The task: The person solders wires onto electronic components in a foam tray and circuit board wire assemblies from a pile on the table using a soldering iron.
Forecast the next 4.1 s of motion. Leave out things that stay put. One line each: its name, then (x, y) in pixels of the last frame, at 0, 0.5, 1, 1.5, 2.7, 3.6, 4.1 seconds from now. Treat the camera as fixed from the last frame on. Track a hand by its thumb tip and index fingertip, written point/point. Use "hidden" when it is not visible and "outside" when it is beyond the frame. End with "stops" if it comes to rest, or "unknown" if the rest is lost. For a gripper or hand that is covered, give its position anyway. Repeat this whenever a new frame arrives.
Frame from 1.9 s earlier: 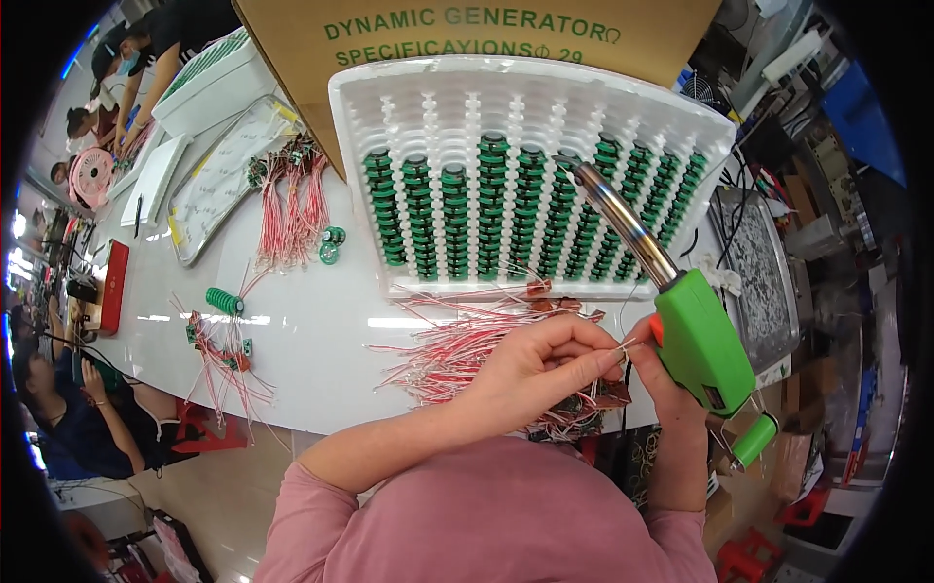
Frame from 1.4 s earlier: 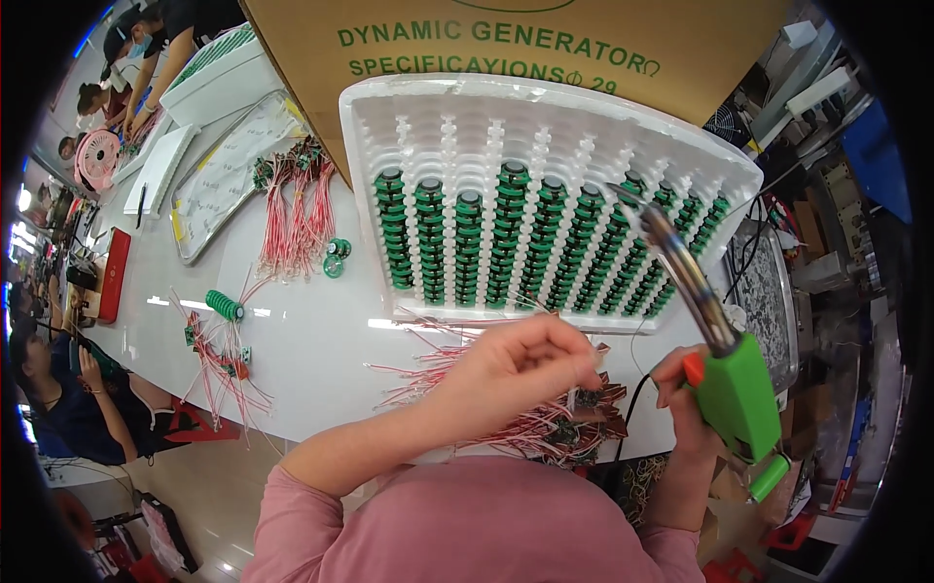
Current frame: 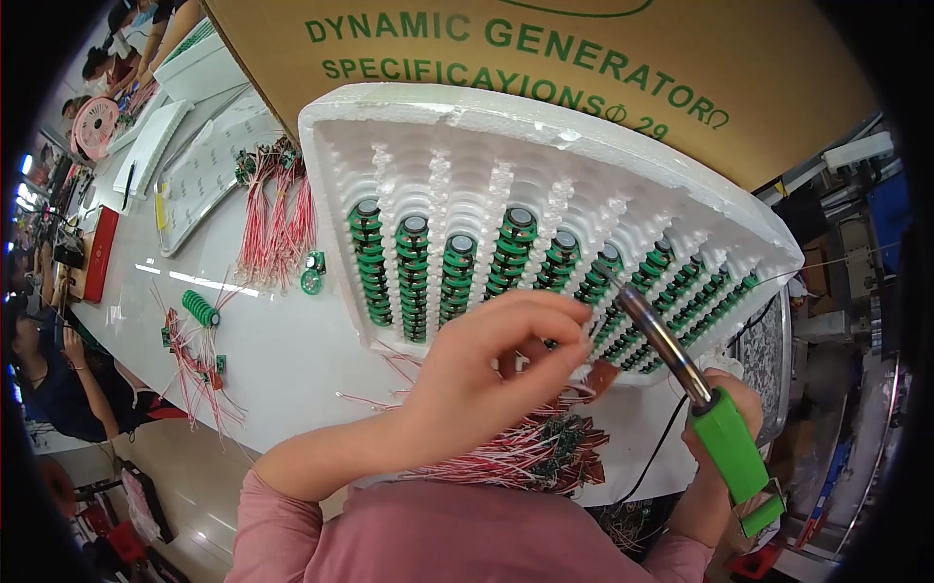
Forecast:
green soldering gun: (718, 423) (729, 425) (722, 427) (706, 411) (699, 403) (703, 406) (694, 410)
small circuit board with red and white wires: (598, 379) (562, 309) (564, 317) (594, 351) stops
left hand: (577, 357)/(575, 343) (521, 329)/(533, 323) (548, 352)/(549, 337) (552, 290)/(564, 301) stops
right hand: (676, 421)/(697, 401) (696, 405)/(708, 403) (691, 408)/(704, 409) (668, 428)/(692, 391) (654, 412)/(681, 396) (665, 403)/(684, 389) (650, 414)/(681, 400)

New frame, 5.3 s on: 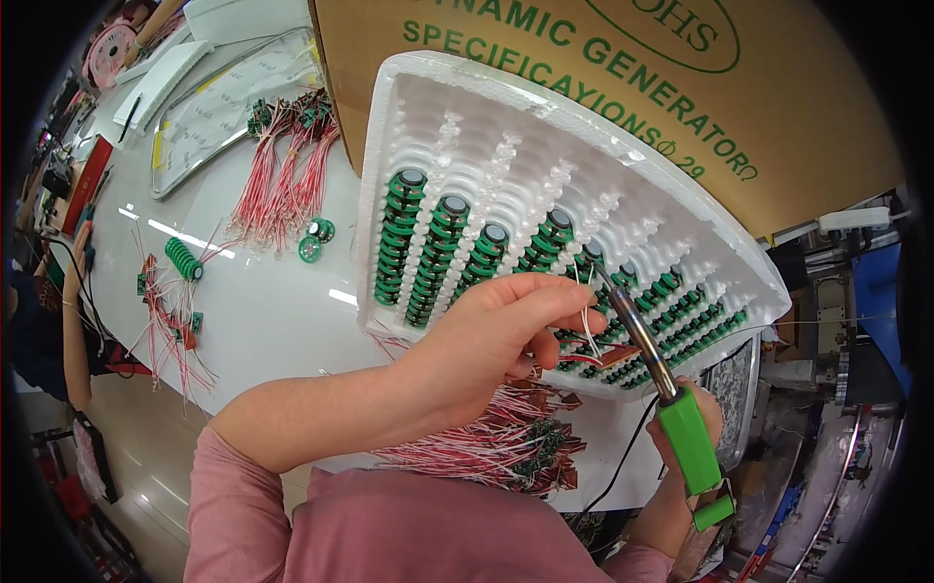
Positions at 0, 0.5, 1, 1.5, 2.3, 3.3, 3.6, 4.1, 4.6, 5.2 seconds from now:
green soldering gun: (680, 420) (683, 419) (679, 422) (678, 422) (701, 417) (697, 411) (701, 407) (701, 398) stops
right hand: (651, 407)/(665, 404) (655, 406)/(666, 402) (643, 426)/(667, 410) (640, 425)/(668, 411) (647, 427)/(672, 398) (663, 412)/(669, 407) (646, 423)/(660, 408) (656, 433)/(652, 392) (667, 432)/(658, 391) (670, 434)/(659, 392)

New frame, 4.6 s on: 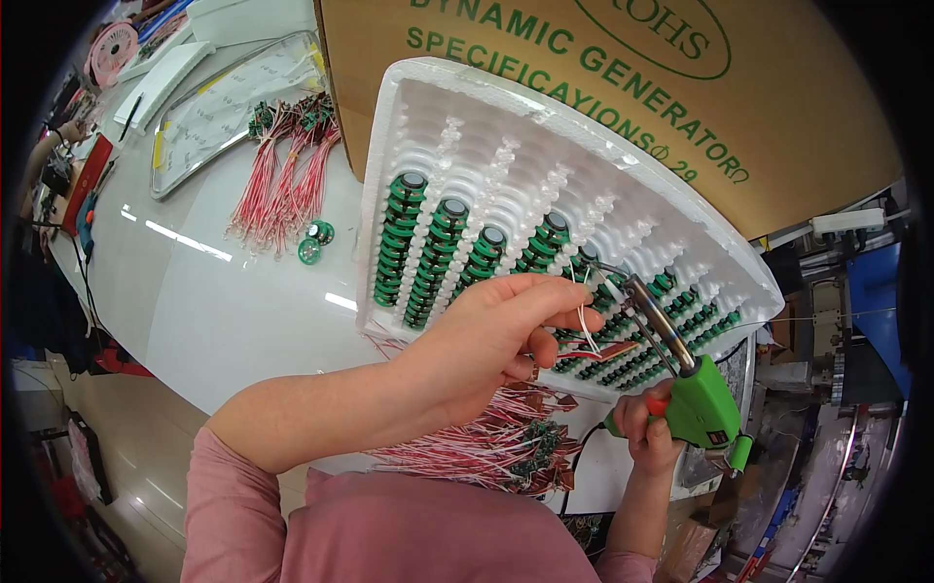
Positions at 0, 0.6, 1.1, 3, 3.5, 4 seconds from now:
right hand: (661, 430)/(652, 390) (665, 432)/(653, 391) (656, 432)/(648, 391) (656, 433)/(653, 392) (644, 428)/(638, 410) (660, 433)/(654, 393)

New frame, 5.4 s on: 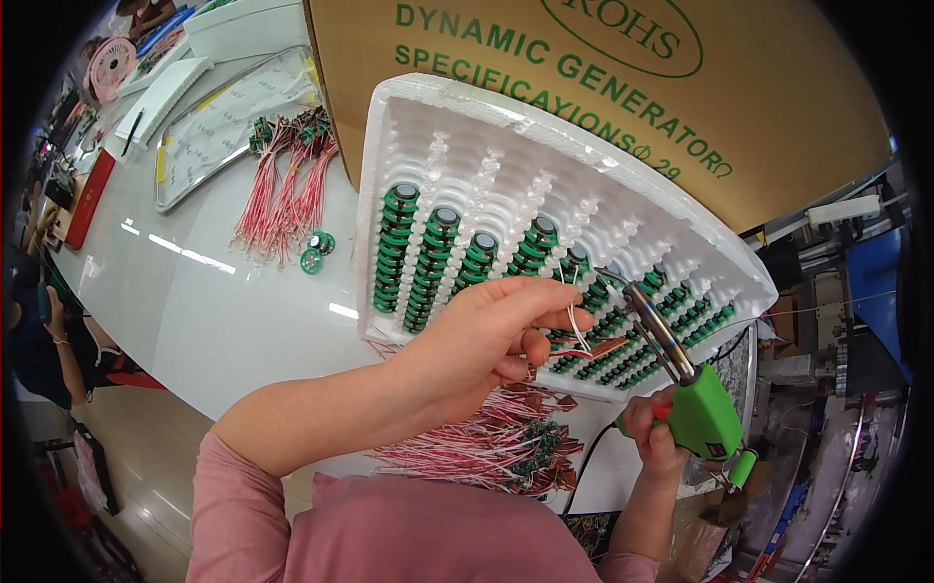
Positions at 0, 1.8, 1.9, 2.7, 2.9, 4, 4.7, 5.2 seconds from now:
small circuit board with red and white wires: (604, 347) (589, 342) (594, 345) (602, 358) (594, 355) (577, 353) stops
right hand: (662, 436)/(656, 397) (656, 412)/(644, 406) (653, 416)/(644, 406) (681, 444)/(668, 405) (680, 438)/(665, 397) (643, 419)/(657, 388) (653, 426)/(653, 391) (656, 440)/(640, 408)

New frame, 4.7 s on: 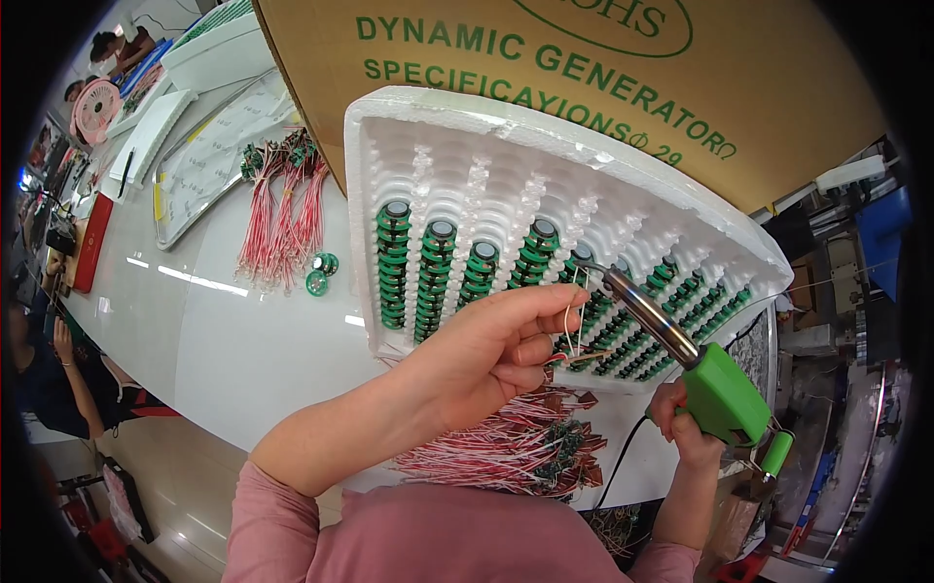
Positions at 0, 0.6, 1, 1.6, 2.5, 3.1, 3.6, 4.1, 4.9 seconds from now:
right hand: (674, 419)/(672, 383) (677, 436)/(659, 403) (673, 429)/(668, 386) (668, 424)/(661, 396) (672, 424)/(664, 395) (672, 426)/(665, 385) (670, 425)/(661, 385) (669, 424)/(659, 388) (682, 430)/(667, 384)

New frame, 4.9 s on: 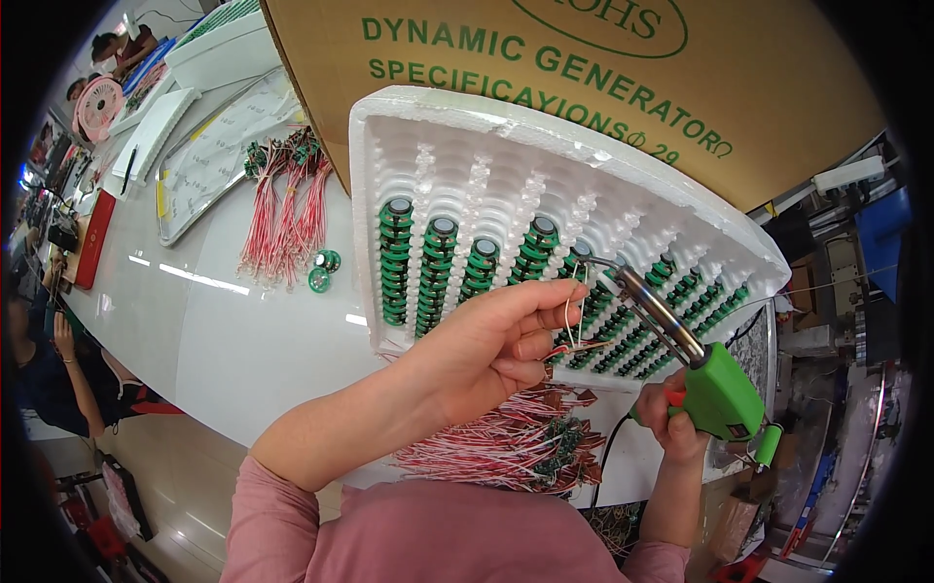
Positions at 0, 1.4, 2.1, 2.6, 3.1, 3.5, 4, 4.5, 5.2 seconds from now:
green soldering gun: (717, 380) (717, 383) (735, 389) (749, 396) (750, 401) (752, 403) (746, 420) (738, 407) (734, 402)
small circuit board with red and white wires: (585, 347) (586, 346) (585, 346) (587, 344) (570, 391) (486, 443) (391, 468) (268, 472) (229, 401)
round green speaker: (581, 249) (581, 249) (581, 249) (581, 249) (585, 274) (535, 328) (420, 356) (242, 387) (222, 349)
left hand: (560, 287)/(576, 294) (563, 285)/(578, 297) (561, 292)/(577, 299) (581, 305)/(572, 277) (583, 321)/(579, 293) (509, 378)/(516, 356) (394, 421)/(396, 391) (235, 429)/(240, 422) (216, 398)/(202, 379)
right hand: (679, 426)/(664, 380) (676, 425)/(666, 383) (697, 432)/(681, 385) (722, 436)/(702, 393) (721, 439)/(701, 395) (717, 443)/(697, 403) (711, 456)/(697, 415) (704, 447)/(690, 408) (704, 440)/(686, 396)

